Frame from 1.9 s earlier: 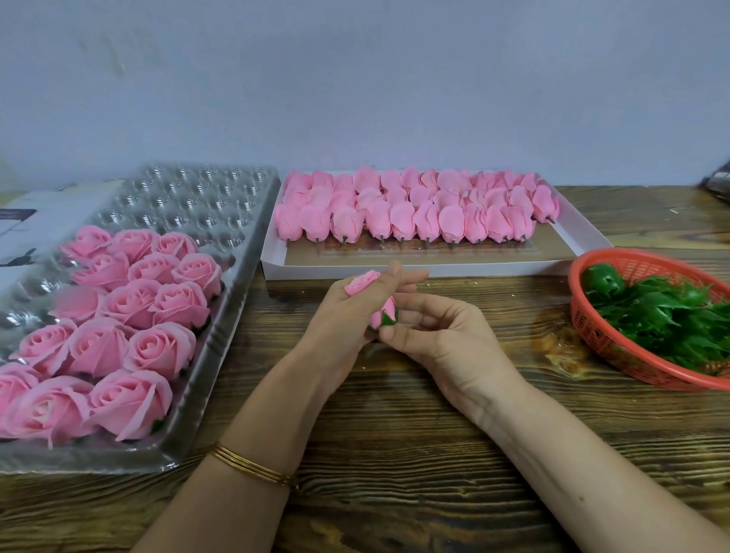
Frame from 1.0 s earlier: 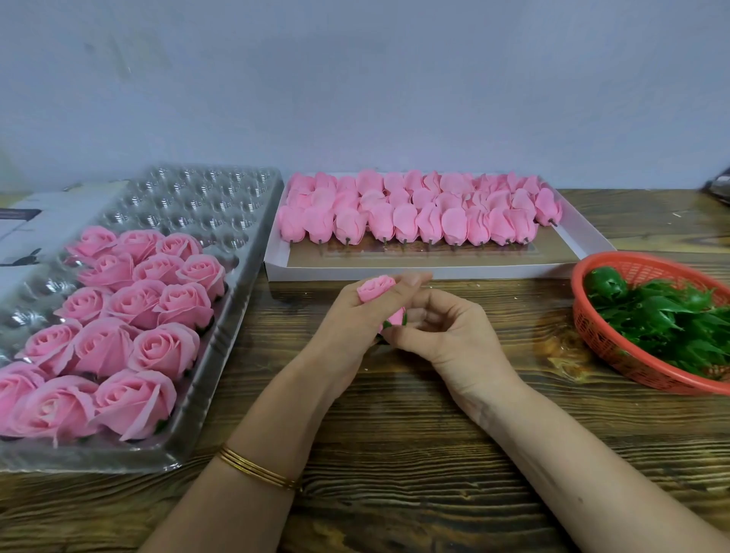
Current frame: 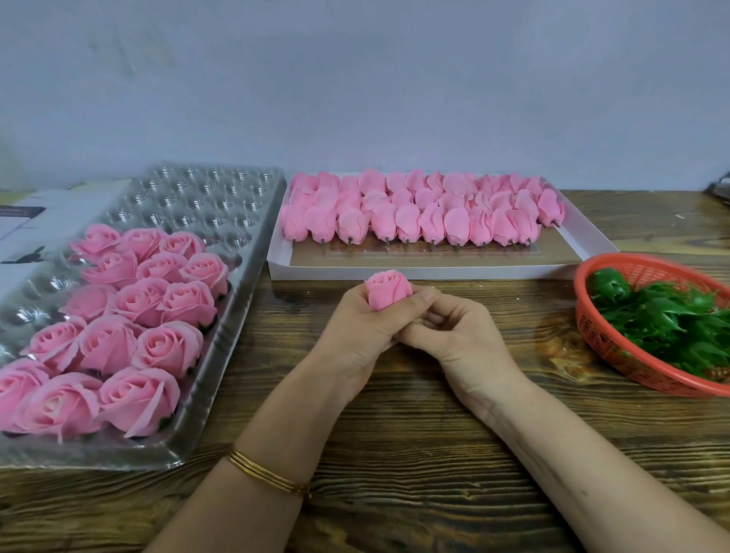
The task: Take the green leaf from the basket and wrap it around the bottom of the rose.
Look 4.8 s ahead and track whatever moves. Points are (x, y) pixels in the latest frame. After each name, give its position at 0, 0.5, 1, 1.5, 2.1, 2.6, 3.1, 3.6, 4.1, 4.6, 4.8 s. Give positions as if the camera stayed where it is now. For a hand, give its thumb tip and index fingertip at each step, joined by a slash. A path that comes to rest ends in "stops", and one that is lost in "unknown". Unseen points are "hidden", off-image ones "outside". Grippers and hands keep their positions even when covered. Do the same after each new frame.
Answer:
pink rose with green base: (388, 291) (397, 298) (408, 308) (407, 296) (411, 302) (405, 314) (410, 299) (407, 299) (405, 307) (412, 302) (410, 304)
left hand: (432, 298)/(437, 299) (434, 296)/(428, 313) (433, 323)/(434, 325) (424, 317)/(426, 325) (440, 321)/(441, 331) (444, 323)/(453, 333) (443, 337)/(441, 304) (438, 328)/(437, 312) (443, 337)/(432, 314) (443, 344)/(442, 304) (442, 346)/(442, 307)
right hand: (389, 330)/(383, 294) (424, 281)/(416, 273) (393, 292)/(383, 295) (376, 302)/(365, 290) (384, 311)/(367, 288) (388, 290)/(382, 285) (380, 308)/(374, 287) (375, 303)/(360, 277) (411, 273)/(396, 262) (381, 315)/(381, 299) (376, 323)/(379, 301)

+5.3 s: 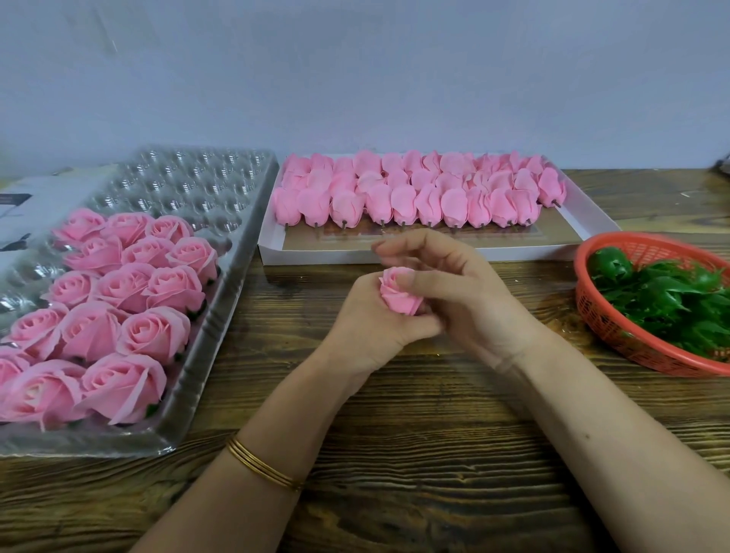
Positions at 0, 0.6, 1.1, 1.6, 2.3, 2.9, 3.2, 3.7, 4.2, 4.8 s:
pink rose with green base: (399, 292) (414, 303) (404, 288) (398, 291) (407, 298) (415, 294) (404, 299) (407, 290) (396, 292) (396, 288)
left hand: (437, 329)/(429, 305) (452, 347)/(451, 310) (449, 335)/(444, 312) (447, 336)/(437, 319) (440, 340)/(426, 328) (445, 345)/(451, 299) (444, 343)/(433, 329) (450, 338)/(450, 308) (441, 335)/(422, 328) (438, 329)/(420, 323)
right hand: (393, 286)/(382, 261) (396, 310)/(388, 305) (390, 311)/(367, 284) (398, 284)/(376, 265) (402, 279)/(397, 263) (386, 317)/(385, 305) (396, 286)/(373, 266) (380, 299)/(364, 284) (404, 269)/(373, 264) (407, 270)/(376, 265)

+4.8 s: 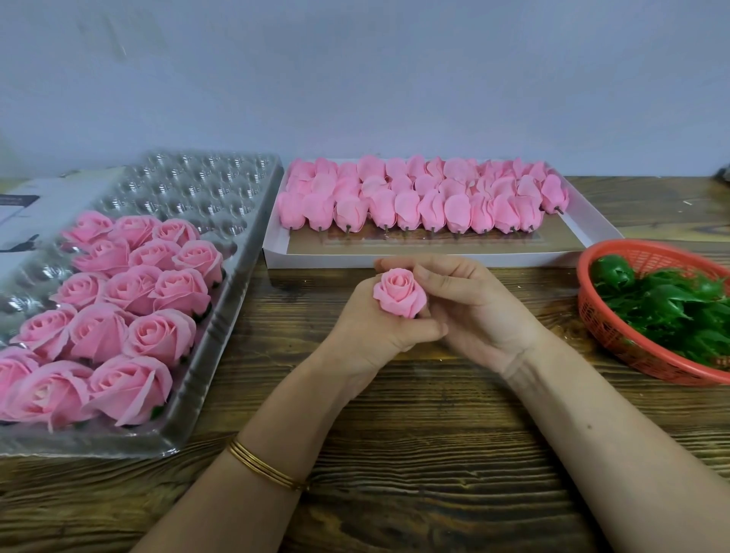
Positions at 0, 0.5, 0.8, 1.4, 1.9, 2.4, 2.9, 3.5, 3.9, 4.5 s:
pink rose with green base: (399, 293) (401, 291) (399, 292) (397, 289) (376, 282) (362, 272) (369, 276) (373, 272) (378, 265) (392, 268)
left hand: (441, 334)/(423, 329) (436, 339)/(442, 310) (441, 334)/(444, 301) (440, 331)/(444, 301) (433, 309)/(417, 301) (432, 277)/(408, 289) (443, 289)/(409, 297) (433, 296)/(400, 244) (417, 260)/(379, 217) (419, 271)/(398, 258)
right hand: (410, 276)/(380, 270) (386, 311)/(378, 272) (388, 328)/(376, 275) (384, 314)/(375, 272) (420, 312)/(395, 270) (383, 307)/(356, 287) (381, 306)/(356, 289) (377, 306)/(355, 284) (385, 296)/(365, 277) (390, 308)/(375, 284)

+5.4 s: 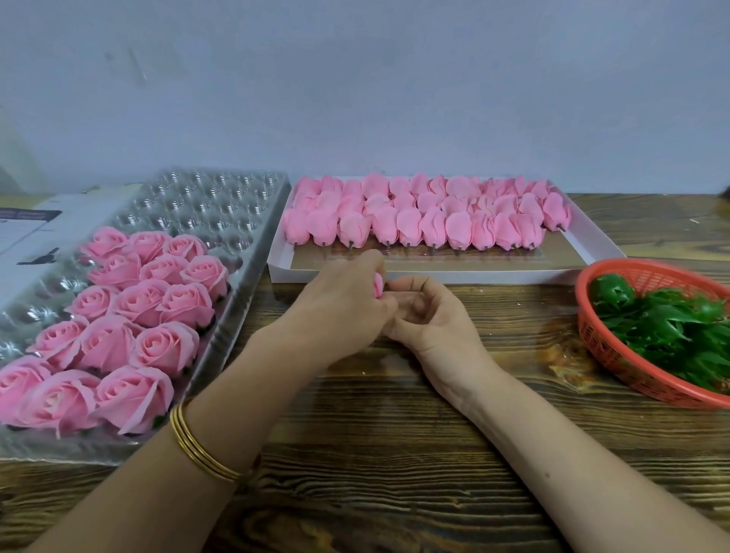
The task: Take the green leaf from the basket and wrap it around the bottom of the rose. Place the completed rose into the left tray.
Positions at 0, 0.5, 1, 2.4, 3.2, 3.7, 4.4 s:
pink rose with green base: (376, 285) (219, 213) hidden hidden hidden hidden hidden
left hand: (385, 292)/(379, 289) (250, 225)/(248, 218) unknown

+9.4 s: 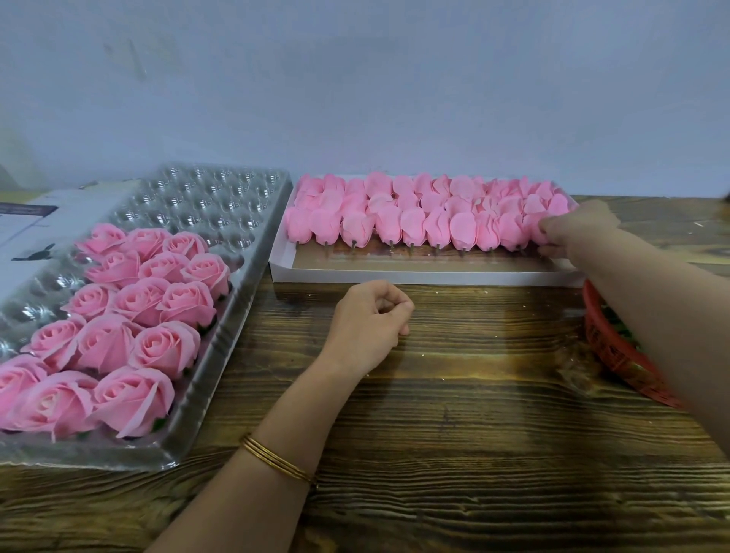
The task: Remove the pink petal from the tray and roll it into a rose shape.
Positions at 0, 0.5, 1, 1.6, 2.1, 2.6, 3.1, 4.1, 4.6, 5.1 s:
pink rose bud: (536, 228) (543, 190) (428, 251) (408, 281) (397, 283) (391, 286) (406, 302) (386, 290) (392, 295) (387, 300)
left hand: (410, 302)/(414, 308) (409, 299)/(414, 303) (428, 293)/(431, 293) (437, 295)/(445, 293) (432, 292)/(438, 296) (424, 294)/(425, 297) (439, 312)/(437, 298) (427, 292)/(420, 307) (420, 265)/(421, 303) (425, 279)/(427, 299)
right hand: (530, 227)/(550, 222) (541, 186)/(556, 197) (429, 262)/(433, 276) (409, 300)/(420, 297) (396, 310)/(402, 305) (394, 315)/(382, 299) (413, 282)/(416, 288) (390, 337)/(397, 311) (386, 328)/(392, 309) (380, 337)/(383, 316)

